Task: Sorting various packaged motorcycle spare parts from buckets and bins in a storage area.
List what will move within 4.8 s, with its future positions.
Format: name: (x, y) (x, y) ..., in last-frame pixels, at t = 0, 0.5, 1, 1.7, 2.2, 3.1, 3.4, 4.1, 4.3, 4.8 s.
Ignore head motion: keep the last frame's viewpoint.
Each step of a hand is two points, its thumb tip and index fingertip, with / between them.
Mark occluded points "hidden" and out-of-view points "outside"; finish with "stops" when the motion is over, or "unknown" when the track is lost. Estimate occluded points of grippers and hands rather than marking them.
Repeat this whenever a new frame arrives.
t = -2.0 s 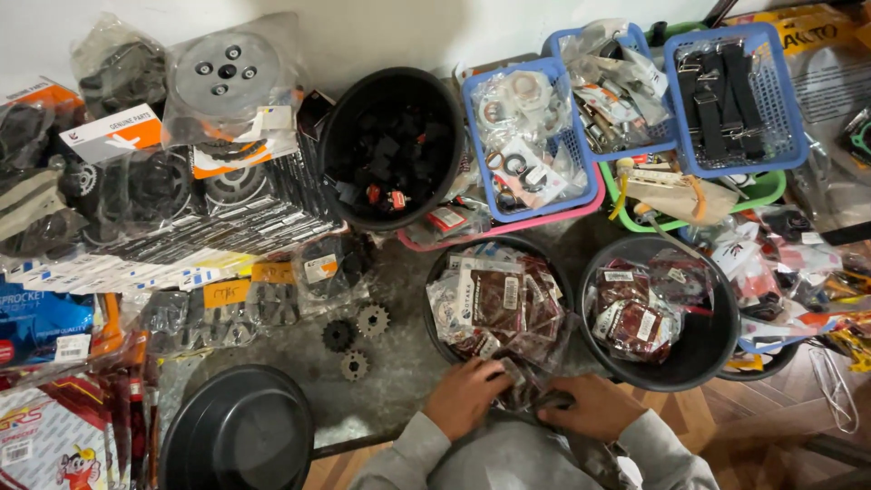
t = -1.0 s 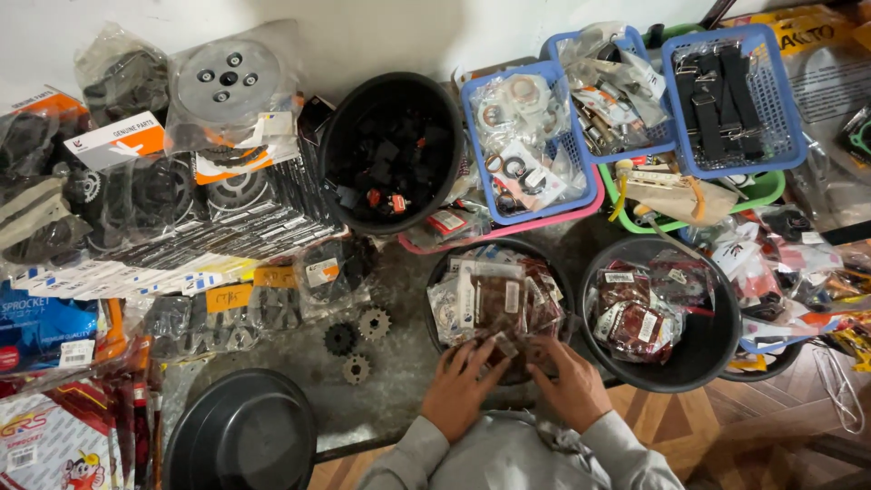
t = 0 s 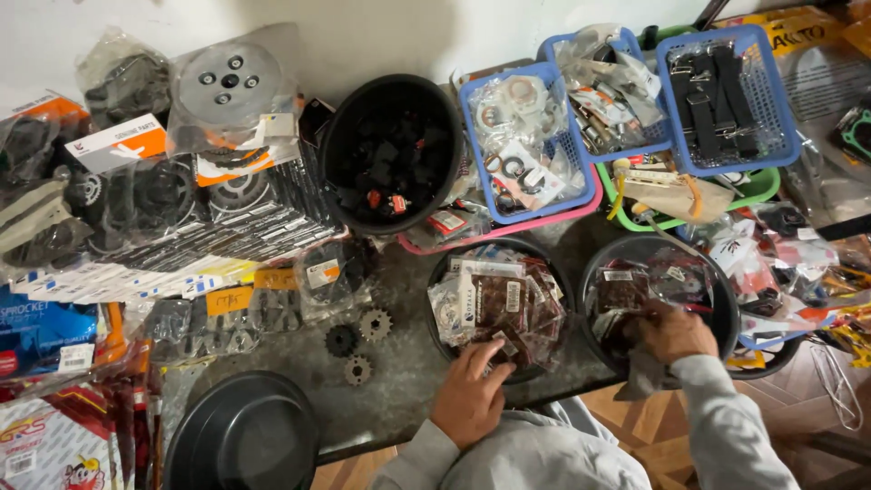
grey cleaning rag: (644, 365) (594, 368) (580, 288) (522, 297) (525, 290) (524, 287) (505, 343) (526, 303) (501, 345) (571, 363)
maroon sprocket packet: (626, 331) (541, 324) (509, 311) (506, 325) (502, 319) (508, 319) (521, 317) (506, 314) (520, 311) (522, 323)
left hand: (499, 390)/(512, 366) (494, 306)/(536, 306) (467, 302)/(508, 284) (482, 315)/(513, 302) (481, 316)/(514, 301) (487, 320)/(524, 304) (459, 310)/(512, 311) (472, 307)/(517, 296) (455, 307)/(501, 307) (495, 327)/(492, 330)
right hand: (642, 325)/(646, 310) (572, 345)/(577, 338) (612, 323)/(605, 273) (524, 332)/(522, 289) (521, 344)/(507, 308) (528, 333)/(509, 301) (521, 381)/(493, 346) (513, 346)/(502, 320) (525, 378)/(501, 337) (561, 341)/(557, 332)

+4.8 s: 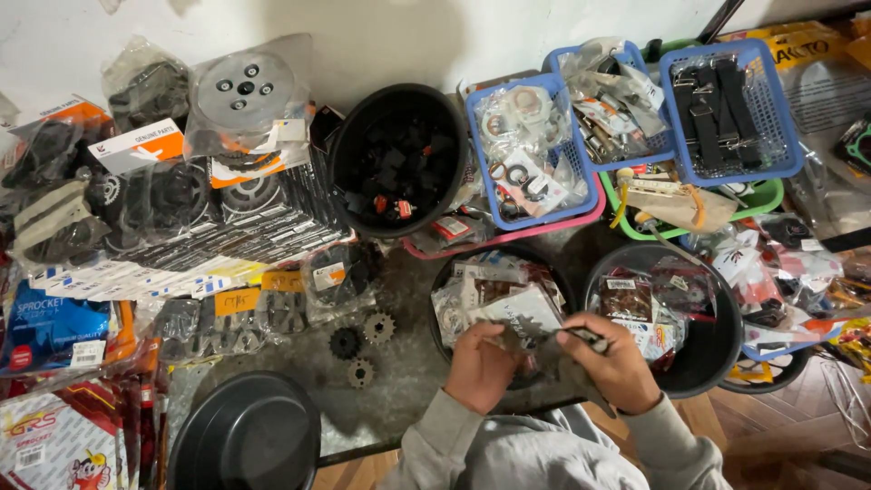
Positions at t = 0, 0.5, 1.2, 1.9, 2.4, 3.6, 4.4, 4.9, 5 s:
grey cleaning rag: (574, 362) (546, 384) (501, 359) (516, 294) (528, 310) (629, 360) (660, 391) (653, 347) (649, 350)
maroon sprocket packet: (525, 320) (518, 316) (513, 311) (503, 328) (505, 337) (516, 348) (540, 324) (537, 333) (537, 333)
left hand: (499, 325)/(496, 329) (490, 314)/(503, 285) (466, 309)/(504, 308) (470, 317)/(516, 307) (477, 320)/(507, 312) (498, 368)/(509, 333) (546, 365)/(557, 340) (526, 383)/(531, 366) (520, 383)/(525, 366)
right hand: (564, 341)/(561, 332) (527, 379)/(520, 359) (506, 376)/(494, 338) (519, 339)/(503, 309) (529, 330)/(521, 295) (624, 353)/(607, 329) (641, 368)/(639, 353) (643, 316)/(671, 316) (642, 318)/(663, 318)

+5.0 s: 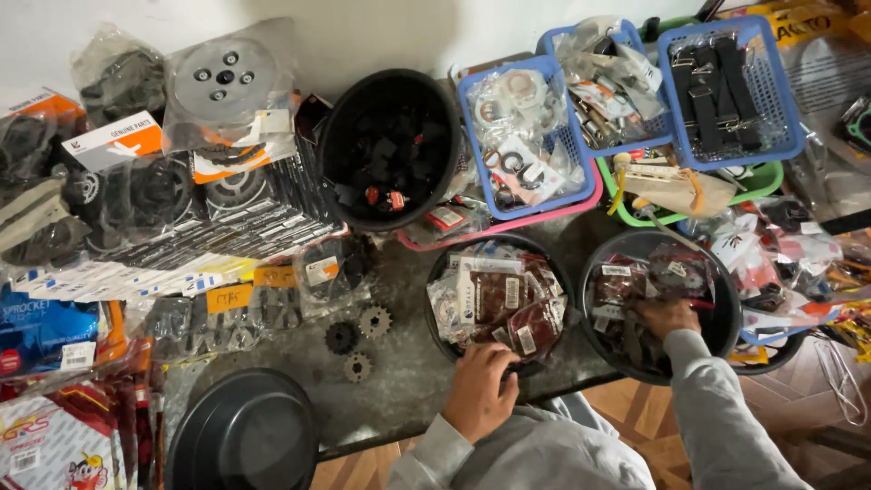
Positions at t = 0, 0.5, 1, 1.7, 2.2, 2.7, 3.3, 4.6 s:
grey cleaning rag: (642, 338) (638, 332) (557, 358) (515, 338) (527, 319) (507, 354) (500, 352) (510, 322)
maroon sprocket packet: (616, 327) (634, 304) (540, 322) (505, 322) (480, 312) (495, 314) (494, 309) (497, 346)
left hand: (514, 378)/(518, 361) (524, 360)/(535, 344) (487, 305)/(528, 296) (464, 310)/(504, 297) (436, 286)/(494, 262) (449, 305)/(498, 319) (445, 304)/(495, 301) (463, 309)/(511, 302)
right hand: (636, 306)/(657, 305) (636, 307)/(635, 293) (568, 344)/(552, 322) (507, 372)/(506, 316) (530, 361)/(521, 309) (492, 408)/(477, 350) (497, 402)/(473, 345) (506, 350)/(497, 296)

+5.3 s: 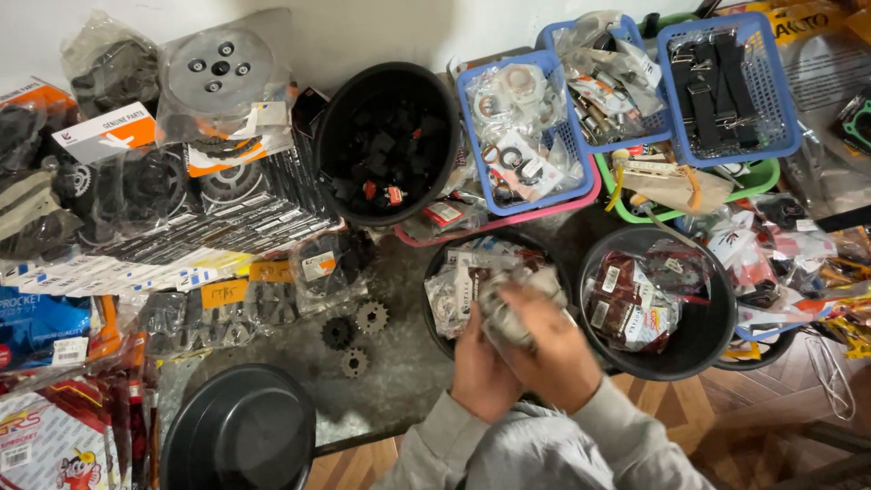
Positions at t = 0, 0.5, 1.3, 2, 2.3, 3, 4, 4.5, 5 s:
grey cleaning rag: (517, 308) (528, 307) (566, 307) (568, 319) (490, 379) (507, 316) (487, 357) (513, 318) (502, 331)
maroon sprocket packet: (498, 327) (499, 332) (501, 321) (522, 305) (468, 317) (487, 340) (496, 301) (495, 353) (483, 352)
left hand: (472, 303)/(513, 299) (458, 298)/(511, 291) (448, 300)/(493, 283) (472, 311)/(484, 301) (446, 323)/(482, 291) (456, 304)/(509, 295) (446, 307)/(496, 281) (474, 326)/(502, 313) (464, 322)/(486, 321)
right hand: (512, 341)/(501, 292) (532, 339)/(516, 283) (570, 309)/(550, 288) (549, 336)/(558, 291) (494, 397)/(479, 355) (493, 336)/(498, 296) (485, 400)/(467, 350) (508, 333)/(508, 296) (492, 343)/(503, 321)

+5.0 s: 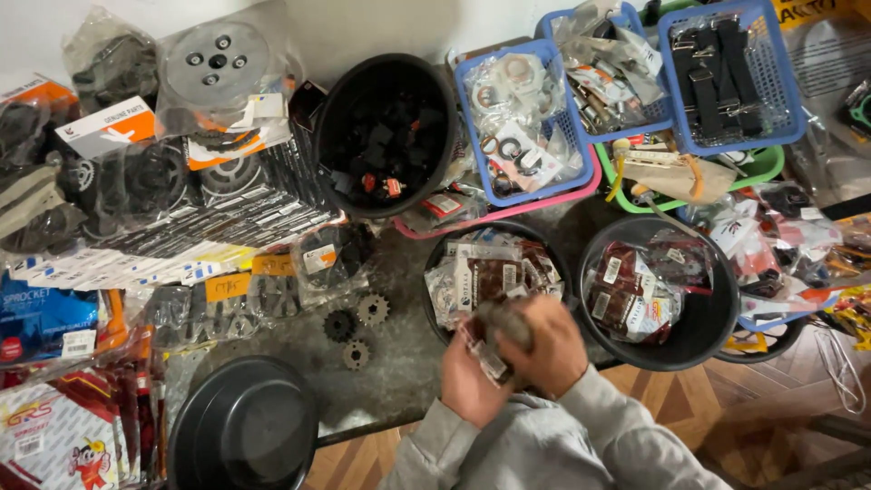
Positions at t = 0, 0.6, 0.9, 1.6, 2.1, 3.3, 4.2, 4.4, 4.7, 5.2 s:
grey cleaning rag: (506, 327) (492, 350) (519, 310) (602, 324) (639, 336) (546, 380) (546, 347) (567, 341) (562, 342) (604, 333)
maroon sprocket packet: (487, 348) (521, 324) (503, 352) (523, 284) (554, 312) (509, 324) (504, 324) (452, 324) (446, 338) (478, 309)
left hand: (469, 318)/(491, 317) (464, 325)/(491, 323) (467, 327)/(509, 318) (503, 293)/(496, 269) (525, 360)/(540, 321) (488, 339)/(471, 324) (497, 347)/(490, 332) (439, 337)/(435, 326) (430, 340)/(441, 330) (463, 315)/(453, 290)
right hand: (497, 339)/(508, 317) (483, 365)/(492, 338) (514, 316)/(525, 299) (611, 308)/(607, 306) (646, 317)/(646, 321) (537, 361)/(537, 342) (533, 343)/(534, 310) (552, 337)/(551, 289) (546, 337)/(545, 292) (595, 320)/(599, 289)

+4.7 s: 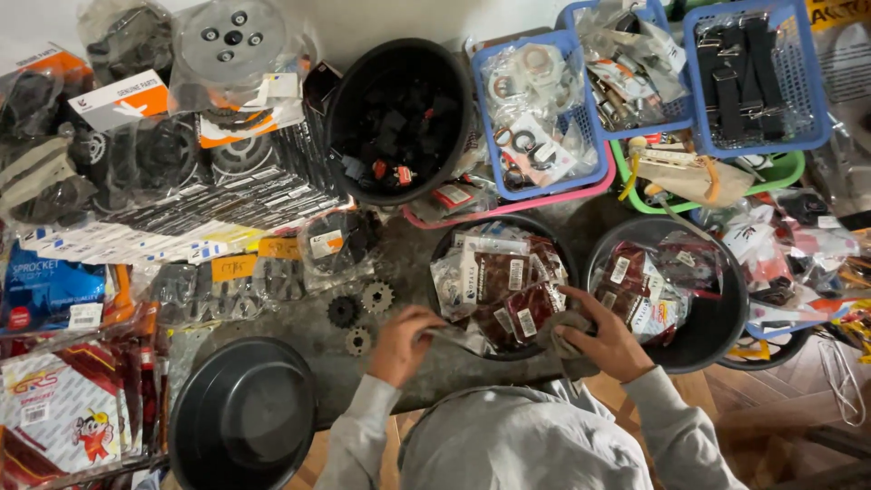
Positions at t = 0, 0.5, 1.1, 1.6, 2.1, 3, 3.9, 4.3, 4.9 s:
grey cleaning rag: (566, 340) (608, 333) (669, 310) (671, 311) (679, 329) (613, 307) (562, 317) (552, 335) (556, 301)
maroon sprocket packet: (456, 331) (494, 302) (475, 300) stops
pink-edged clear sprocket packet: (689, 265) (689, 265) (688, 263) (680, 261) (638, 281) (515, 314) (519, 316) (523, 309) (539, 330)
left hand: (432, 332)/(443, 322) (467, 308)/(458, 282) (469, 343)/(471, 313) (464, 341)/(467, 319) (463, 342)/(465, 319) (492, 296)/(515, 281) (499, 280)/(519, 279) (510, 297)/(520, 286) (514, 295)/(542, 286)
right hand: (550, 334)/(551, 289) (600, 320)/(605, 288) (687, 281)/(717, 279) (695, 276)/(714, 279) (686, 306)/(701, 297) (609, 302)/(604, 273) (573, 343)/(575, 302) (538, 353)/(536, 324) (554, 306)/(556, 282)

